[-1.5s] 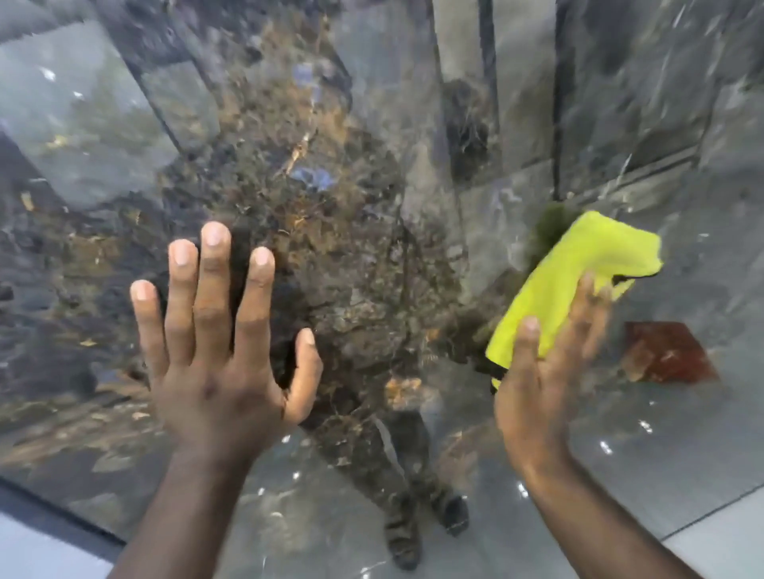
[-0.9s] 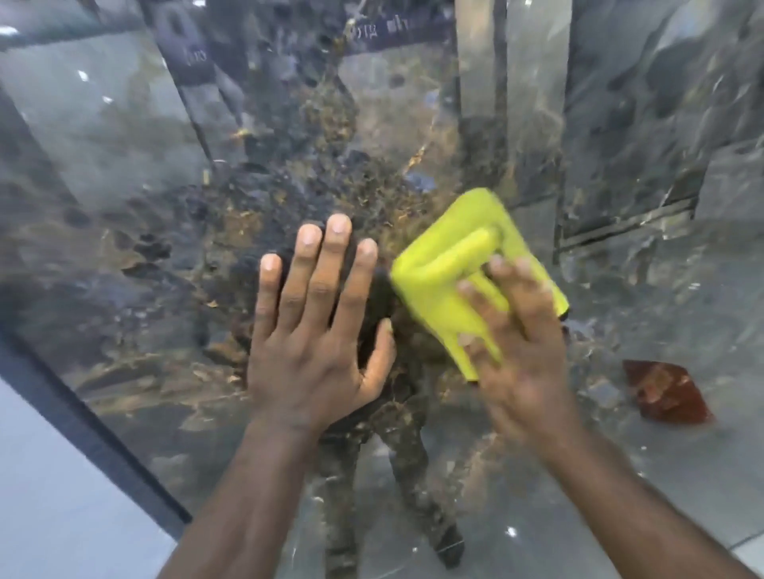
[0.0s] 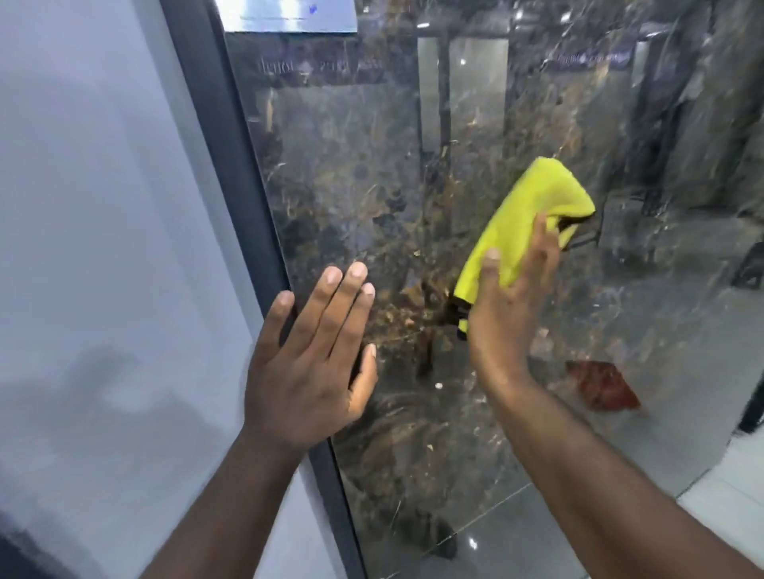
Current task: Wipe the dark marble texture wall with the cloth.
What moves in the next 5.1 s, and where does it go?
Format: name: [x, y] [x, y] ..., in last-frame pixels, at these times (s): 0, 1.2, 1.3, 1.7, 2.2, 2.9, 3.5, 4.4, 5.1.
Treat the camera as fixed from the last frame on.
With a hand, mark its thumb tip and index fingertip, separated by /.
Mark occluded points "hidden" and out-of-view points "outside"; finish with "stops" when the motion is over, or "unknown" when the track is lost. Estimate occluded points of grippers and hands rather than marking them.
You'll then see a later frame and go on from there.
yellow-green microfiber cloth: [523, 236] [408, 313] [391, 274] [491, 309] [591, 247] [602, 316] [647, 240] [700, 283] [706, 236]
left hand: [358, 337]/[350, 282] [278, 362]/[251, 301] [282, 370]/[255, 312] [377, 355]/[369, 303] [479, 271]/[481, 220] [511, 276]/[511, 227] [513, 274]/[513, 227] [629, 274]/[639, 234] [628, 273]/[644, 234]
right hand: [474, 264]/[512, 223] [373, 341]/[414, 288] [358, 316]/[397, 260] [458, 332]/[499, 289] [560, 271]/[598, 234] [579, 325]/[620, 291] [626, 261]/[656, 228] [681, 293]/[704, 264] [697, 256]/[726, 232]

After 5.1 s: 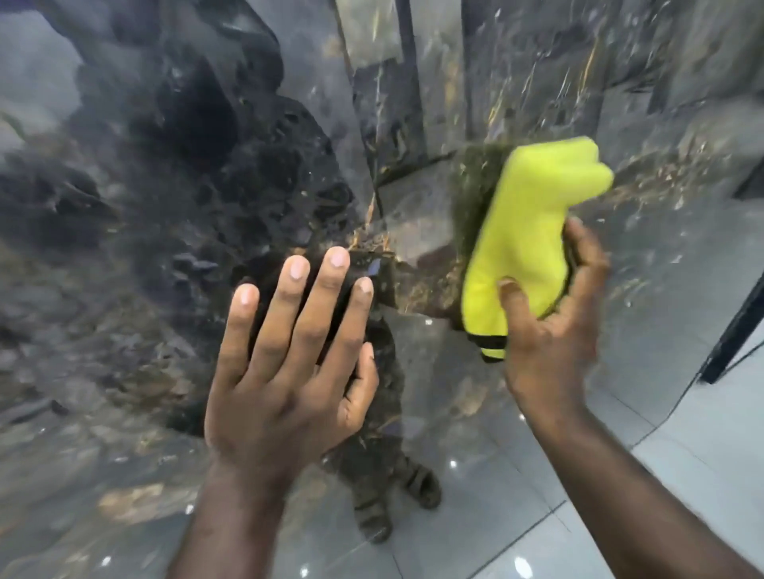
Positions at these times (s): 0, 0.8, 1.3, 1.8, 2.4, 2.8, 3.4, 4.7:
yellow-green microfiber cloth: [529, 239] [655, 114] [703, 114] [729, 100] outside outside outside outside
left hand: [350, 340]/[342, 278] [530, 166]/[512, 113] [584, 163]/[594, 92] [586, 161]/[601, 87] [711, 127]/[697, 77] outside outside outside
right hand: [507, 281]/[565, 228] [632, 164]/[674, 79] [676, 161]/[736, 91] [698, 142]/[745, 78] [762, 176]/outside outside outside outside

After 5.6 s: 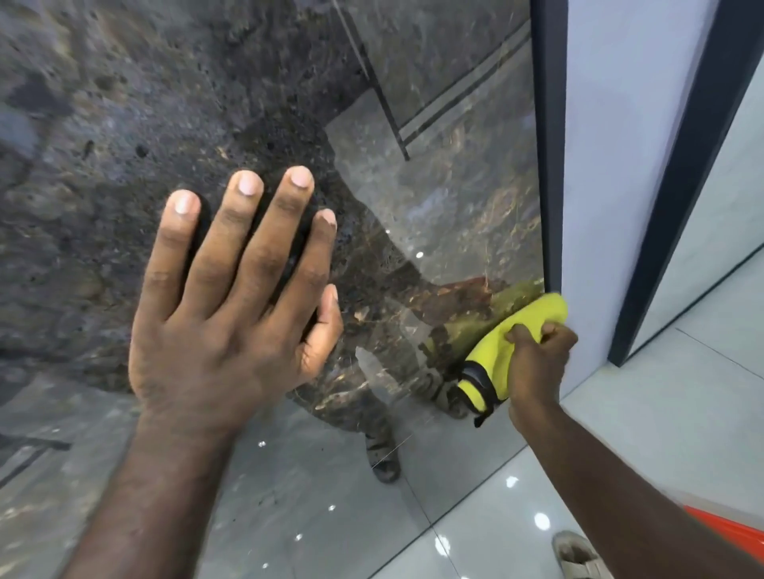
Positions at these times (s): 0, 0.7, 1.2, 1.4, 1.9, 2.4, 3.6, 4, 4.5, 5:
yellow-green microfiber cloth: [511, 351] [498, 367] [431, 387] [468, 364] [208, 321] [353, 310] [434, 401] [355, 398] [203, 431] [270, 410]
left hand: [306, 278]/[291, 207] [314, 282]/[302, 201] [308, 282]/[289, 199] [307, 295]/[298, 226] outside [36, 388]/outside [249, 382]/[243, 338] [113, 481]/[70, 419] outside [72, 503]/[13, 464]
right hand: [512, 327]/[536, 325] [497, 345]/[519, 343] [437, 364]/[460, 358] [462, 343]/[486, 335] [180, 332]/[224, 254] [331, 327]/[393, 265] [425, 410]/[472, 379] [339, 396]/[396, 356] [150, 419]/[208, 358] [259, 431]/[282, 391]

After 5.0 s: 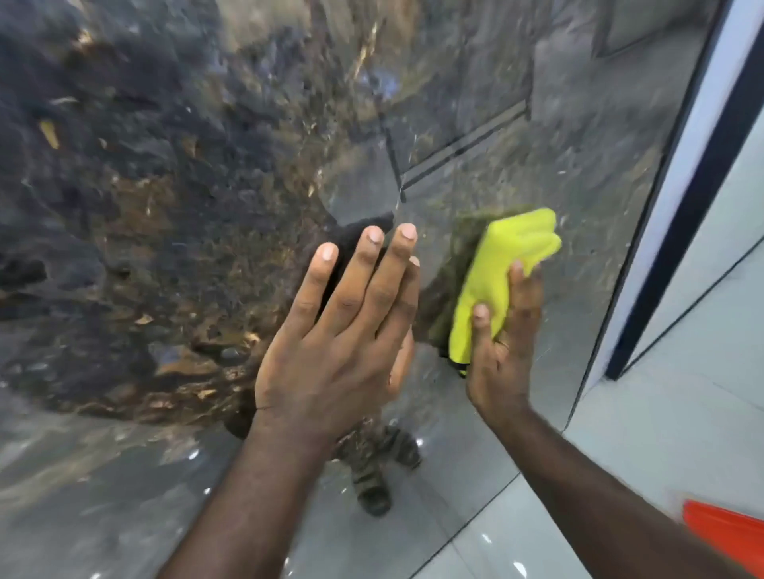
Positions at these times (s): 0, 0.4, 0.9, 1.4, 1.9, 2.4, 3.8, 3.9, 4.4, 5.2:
yellow-green microfiber cloth: [499, 283] [526, 366] [512, 368] [470, 320] [337, 314] [458, 416] [155, 406] [204, 408] [303, 390] [423, 461]
left hand: [395, 312]/[399, 251] [388, 321]/[399, 271] [391, 317]/[399, 270] [213, 383]/[189, 307] [200, 405]/[182, 331] [303, 419]/[308, 366] outside outside [142, 515]/[127, 456] [232, 470]/[222, 426]
right hand: [482, 304]/[515, 265] [520, 364]/[550, 341] [498, 378]/[532, 346] [452, 311]/[490, 278] [331, 355]/[349, 305] [457, 398]/[484, 383] [175, 444]/[139, 379] [170, 425]/[188, 353] [285, 414]/[319, 366] [431, 452]/[463, 439]

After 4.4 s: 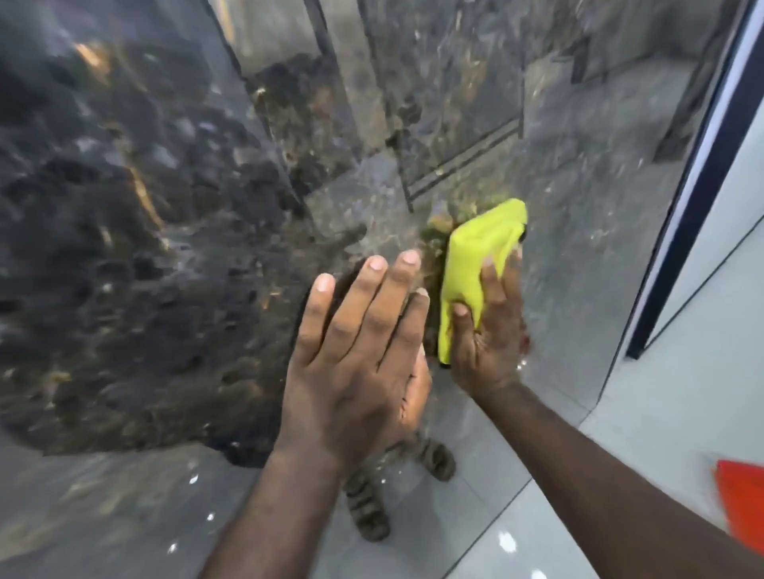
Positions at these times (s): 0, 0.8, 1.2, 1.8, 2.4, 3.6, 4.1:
yellow-green microfiber cloth: [480, 272] [518, 387] [520, 348] [373, 322] [447, 362] [421, 433] [206, 401]
left hand: [407, 336]/[404, 285] [417, 346]/[425, 296] [411, 345]/[407, 296] [242, 420]/[214, 356] [254, 411]/[220, 354] [302, 468]/[258, 419] outside
right hand: [465, 293]/[493, 252] [527, 376]/[550, 367] [531, 321]/[556, 309] [359, 347]/[381, 288] [437, 355]/[478, 320] [420, 416]/[455, 384] [228, 431]/[238, 368]

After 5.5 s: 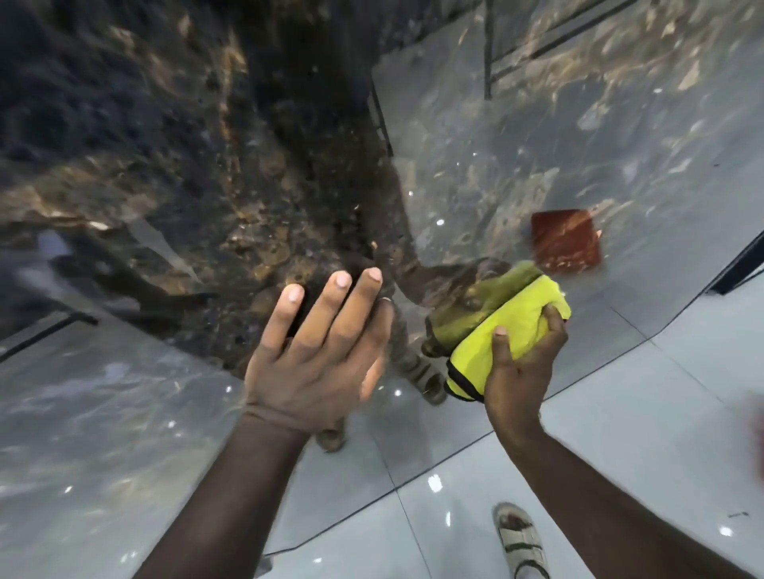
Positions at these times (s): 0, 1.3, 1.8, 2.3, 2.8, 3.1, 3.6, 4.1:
yellow-green microfiber cloth: [507, 337] [219, 338] [444, 374] [413, 412] [199, 392] [75, 442] [259, 391] [343, 446]
left hand: [369, 327]/[373, 293] [66, 401]/outside [251, 396]/[251, 352] [246, 396]/[248, 354] outside outside outside [120, 458]/[70, 418]
right hand: [511, 330]/[552, 313] [223, 366]/[224, 310] [436, 363]/[476, 355] [419, 394]/[460, 379] [187, 394]/[209, 355] [72, 443]/[63, 401] [251, 408]/[296, 371] [341, 444]/[376, 429]

